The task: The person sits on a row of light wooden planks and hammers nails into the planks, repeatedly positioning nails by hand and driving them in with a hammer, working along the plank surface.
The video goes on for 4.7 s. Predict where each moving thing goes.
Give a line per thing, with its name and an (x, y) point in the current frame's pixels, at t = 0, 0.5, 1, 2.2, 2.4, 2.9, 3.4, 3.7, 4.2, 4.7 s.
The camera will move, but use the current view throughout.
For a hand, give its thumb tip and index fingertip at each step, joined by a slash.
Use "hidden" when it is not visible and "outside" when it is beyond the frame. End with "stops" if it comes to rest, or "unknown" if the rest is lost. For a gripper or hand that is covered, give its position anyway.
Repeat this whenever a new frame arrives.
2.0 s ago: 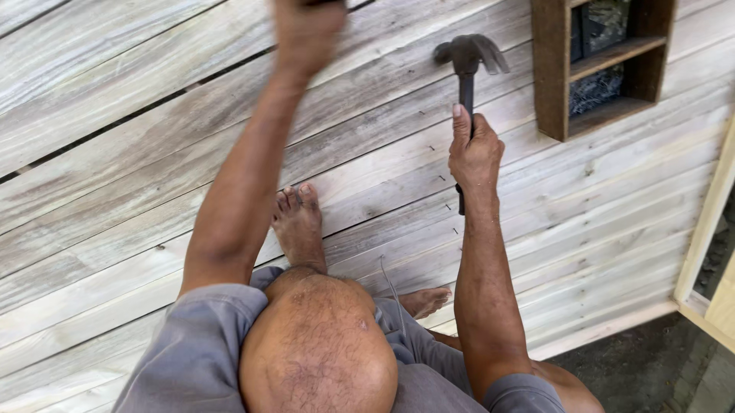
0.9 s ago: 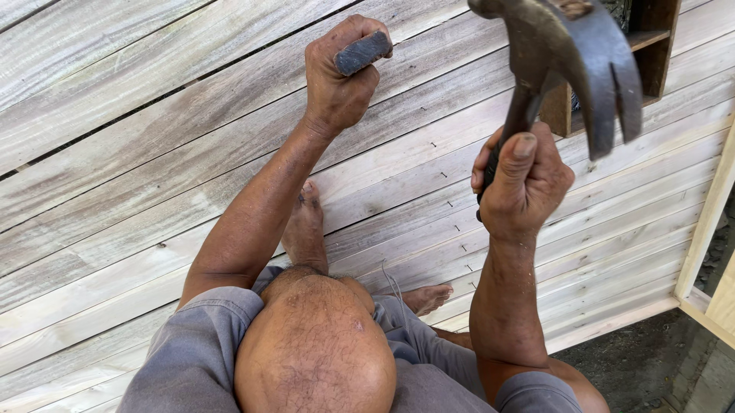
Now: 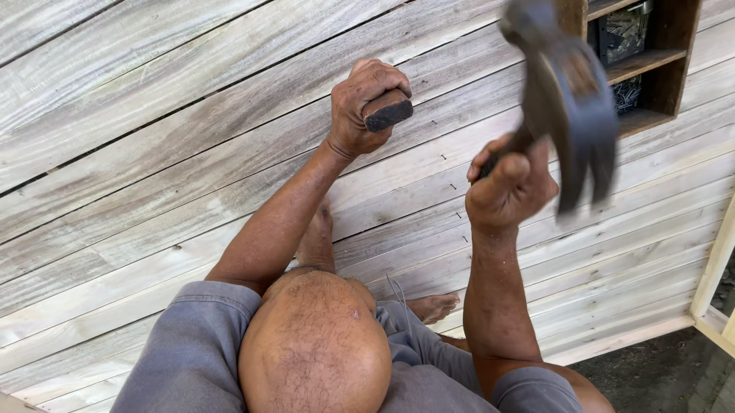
claw hammer with black handle: (536, 120) (506, 99) (481, 92) (564, 211) (440, 116) (427, 122) (429, 125) (414, 164) (507, 197) (458, 195)
rusty flat metal bar: (387, 110) (376, 99) (370, 86) (377, 66) (376, 68) (372, 68) (369, 74) (362, 89) (392, 123) (379, 94)
left hand: (411, 95)/(407, 95) (392, 86)/(395, 88) (381, 83)/(390, 76) (378, 75)/(397, 64) (378, 80)/(392, 69) (375, 81)/(391, 71) (371, 86)/(382, 83) (375, 110)/(386, 103) (386, 134)/(399, 127) (388, 115)/(405, 110)
right hand: (504, 158)/(480, 155) (478, 132)/(475, 121) (458, 115)/(461, 107) (520, 217)/(497, 202) (439, 139)/(437, 158) (435, 144)/(434, 153) (420, 143)/(429, 163) (402, 179)/(411, 197) (501, 225)/(478, 236) (458, 236)/(454, 237)

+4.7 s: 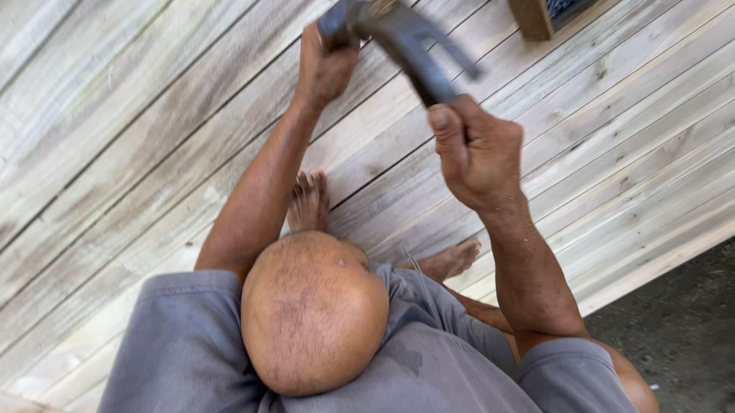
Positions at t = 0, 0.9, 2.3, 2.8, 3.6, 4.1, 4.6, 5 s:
claw hammer with black handle: (423, 71) (446, 91) (405, 111) (437, 145) (421, 139) (431, 132) (417, 139) (493, 139)
rusty flat metal bar: (335, 25) (348, 27) (361, 45) (373, 71) (370, 92) (378, 92) (375, 84) (437, 69)
left hand: (352, 48)/(366, 34) (352, 53)/(364, 37) (358, 59)/(371, 41) (382, 92)/(395, 74) (373, 104)/(390, 91) (381, 102)/(398, 88) (384, 96)/(398, 80) (448, 87)/(454, 80)
right hand: (432, 112)/(436, 129) (440, 125)/(430, 128) (391, 137)/(410, 145) (424, 164)/(433, 172) (415, 155)/(428, 161) (422, 150)/(432, 160) (409, 159)/(422, 169) (471, 152)/(475, 171)

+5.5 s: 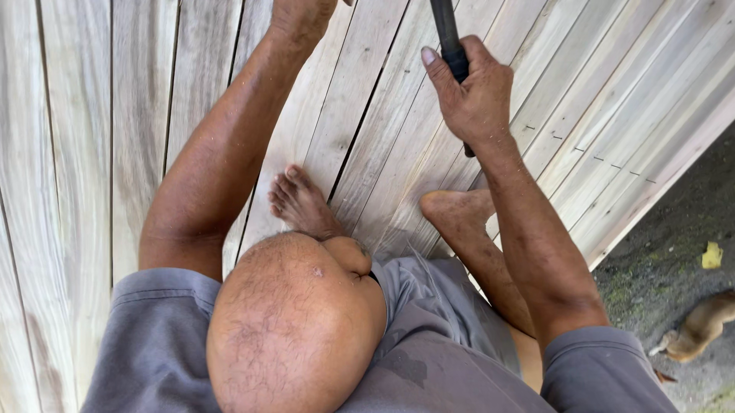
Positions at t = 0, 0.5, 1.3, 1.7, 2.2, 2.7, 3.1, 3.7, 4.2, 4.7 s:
claw hammer with black handle: (443, 17) (462, 157) (495, 166) (464, 132) (463, 175) (448, 165) (419, 181) (541, 156) (493, 128) (459, 100)
rusty flat metal bar: (346, 56) (362, 118) (315, 85) (285, 64) (320, 66) (329, 68) stops
right hand: (424, 54)/(446, 74) (441, 182)/(455, 193) (482, 200)/(495, 202) (446, 163)/(452, 177) (454, 220)/(443, 214) (418, 201)/(436, 194) (398, 214)/(419, 192) (501, 199)/(492, 165) (459, 157)/(458, 144) (432, 126)/(439, 125)

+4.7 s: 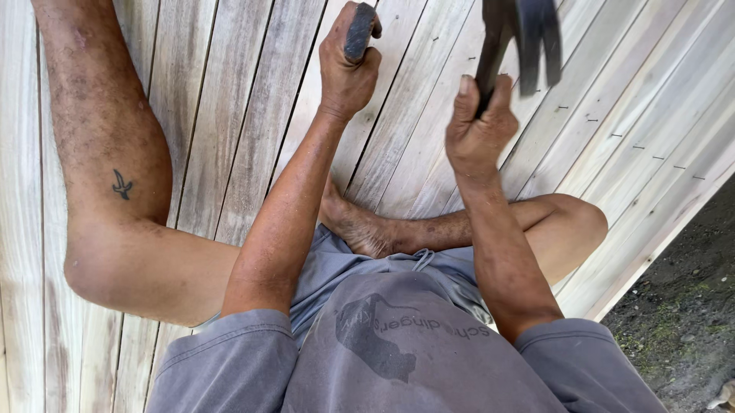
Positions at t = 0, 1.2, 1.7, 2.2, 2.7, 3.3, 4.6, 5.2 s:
claw hammer with black handle: (491, 55) (485, 162) (581, 135) (507, 79) (487, 79) (447, 109) (516, 156) (636, 167)
rusty flat metal bar: (359, 32) (408, 74) (396, 96) (396, 87) (393, 91) (385, 84) (430, 62) (438, 63)
left hand: (365, 52)/(375, 36) (427, 87)/(432, 70) (419, 100)/(420, 80) (420, 93)/(423, 72) (416, 95)/(415, 76) (408, 78)/(403, 65) (443, 72)/(439, 57) (451, 75)/(454, 61)
right hand: (462, 83)/(468, 87) (469, 182)/(468, 203) (558, 171)/(539, 164) (502, 119)/(499, 117) (480, 107)/(486, 118) (441, 132)/(447, 149) (495, 178)/(511, 181) (595, 201)/(565, 189)

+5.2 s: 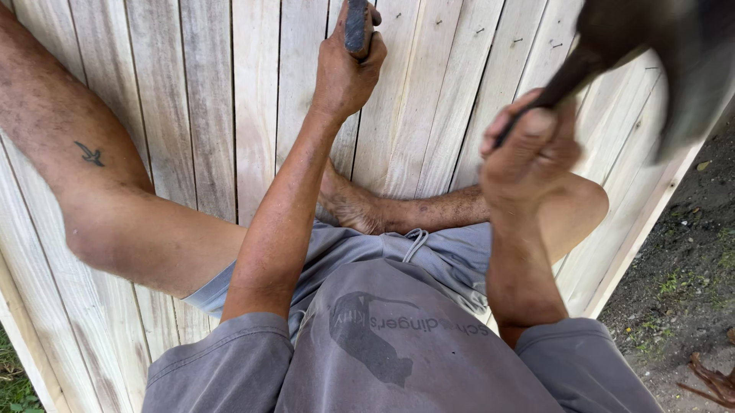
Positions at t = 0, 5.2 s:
claw hammer with black handle: (571, 78) (467, 56)
rusty flat metal bar: (358, 28) outside
left hand: (377, 36)/(373, 21) outside
right hand: (531, 129)/(509, 125) (465, 83)/(470, 104)

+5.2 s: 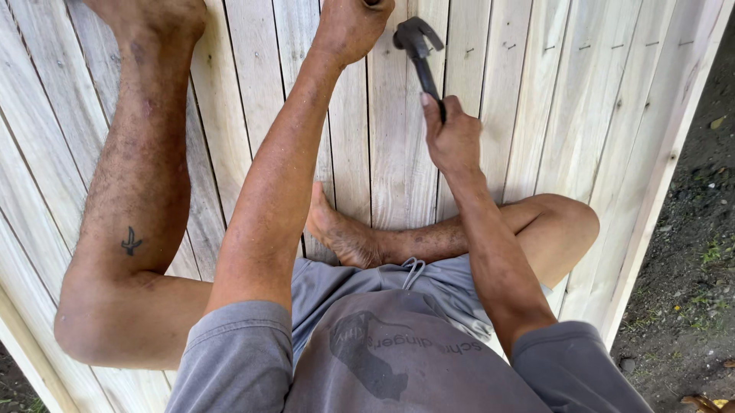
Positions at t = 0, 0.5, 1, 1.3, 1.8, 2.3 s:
claw hammer with black handle: (424, 73) (427, 76) (410, 105) (429, 123) (483, 145) (501, 154)
rusty flat metal bar: (372, 2) (362, 33) (351, 66) (343, 89) (373, 115) (385, 122)
right hand: (426, 99)/(437, 117) (429, 98)/(445, 116) (407, 130)/(424, 143) (430, 142)/(434, 165) (480, 162)/(474, 188) (498, 195)/(494, 199)

